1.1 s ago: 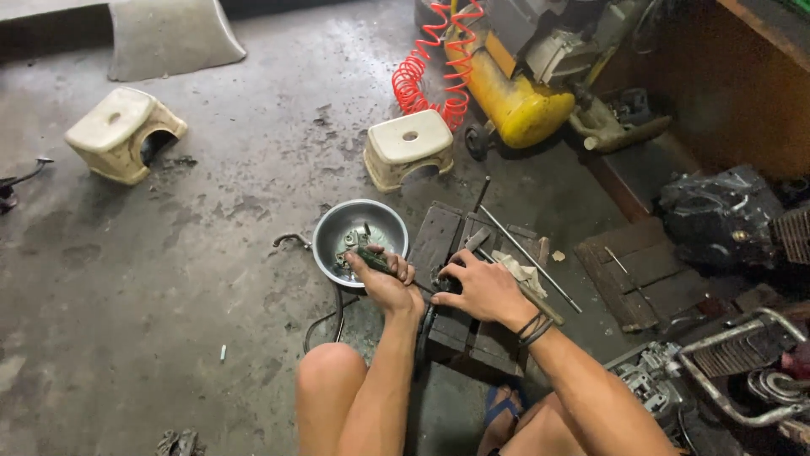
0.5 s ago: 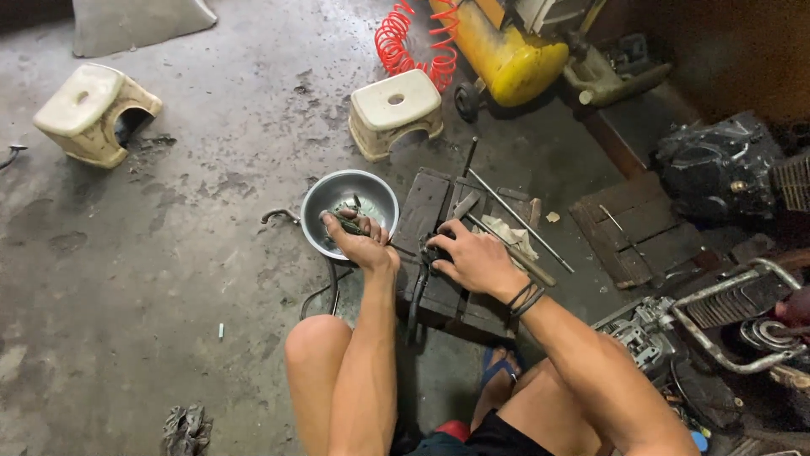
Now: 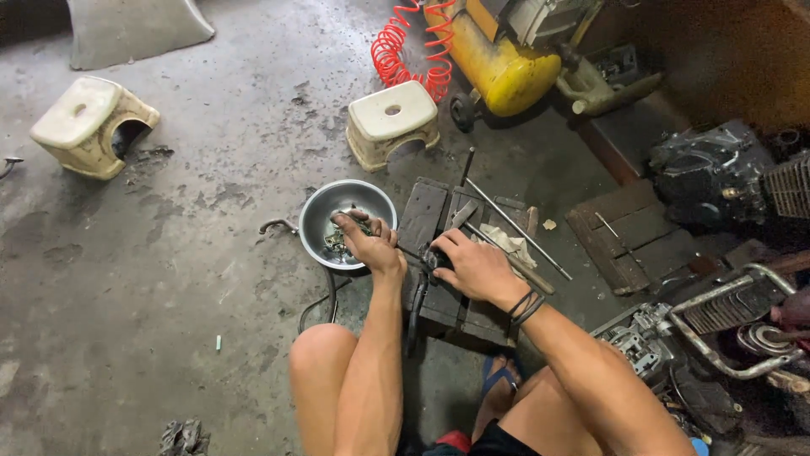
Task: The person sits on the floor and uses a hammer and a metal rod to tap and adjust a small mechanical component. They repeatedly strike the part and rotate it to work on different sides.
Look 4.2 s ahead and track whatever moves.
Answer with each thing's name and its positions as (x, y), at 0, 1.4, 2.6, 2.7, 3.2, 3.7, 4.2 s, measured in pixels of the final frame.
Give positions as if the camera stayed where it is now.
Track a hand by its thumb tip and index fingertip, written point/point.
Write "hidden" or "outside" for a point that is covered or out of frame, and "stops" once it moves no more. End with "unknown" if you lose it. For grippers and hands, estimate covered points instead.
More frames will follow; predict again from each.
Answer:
green-handled screwdriver: (376, 236) (378, 220) (381, 240) stops
left hand: (337, 217)/(365, 217) (376, 201)/(388, 213) (362, 225)/(381, 230) (359, 229)/(381, 231) (358, 231)/(380, 231) (367, 229)/(386, 231) (368, 226)/(386, 230)
right hand: (436, 274)/(436, 250) (441, 270)/(444, 232) (427, 272)/(430, 256) (427, 271)/(430, 256) (427, 271)/(430, 254) (427, 270)/(431, 253) (461, 226)/(466, 205)

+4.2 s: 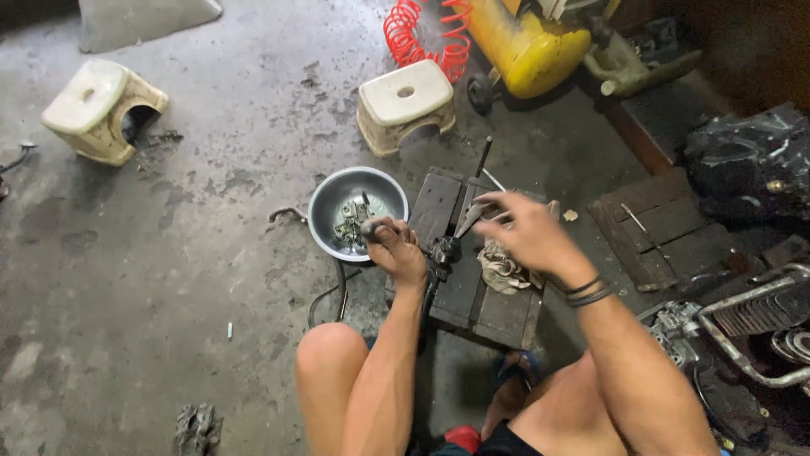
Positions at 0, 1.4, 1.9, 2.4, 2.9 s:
hammer: (476, 217) (476, 217) (476, 217) (476, 217) (512, 246)
left hand: (373, 226)/(393, 229) (366, 220)/(388, 234) (367, 220)/(389, 234) (373, 216)/(389, 230) (380, 210)/(399, 227)
right hand: (474, 227)/(480, 202) (447, 254)/(446, 235) (448, 253)/(448, 236) (490, 233)/(492, 219) (524, 265)/(537, 252)

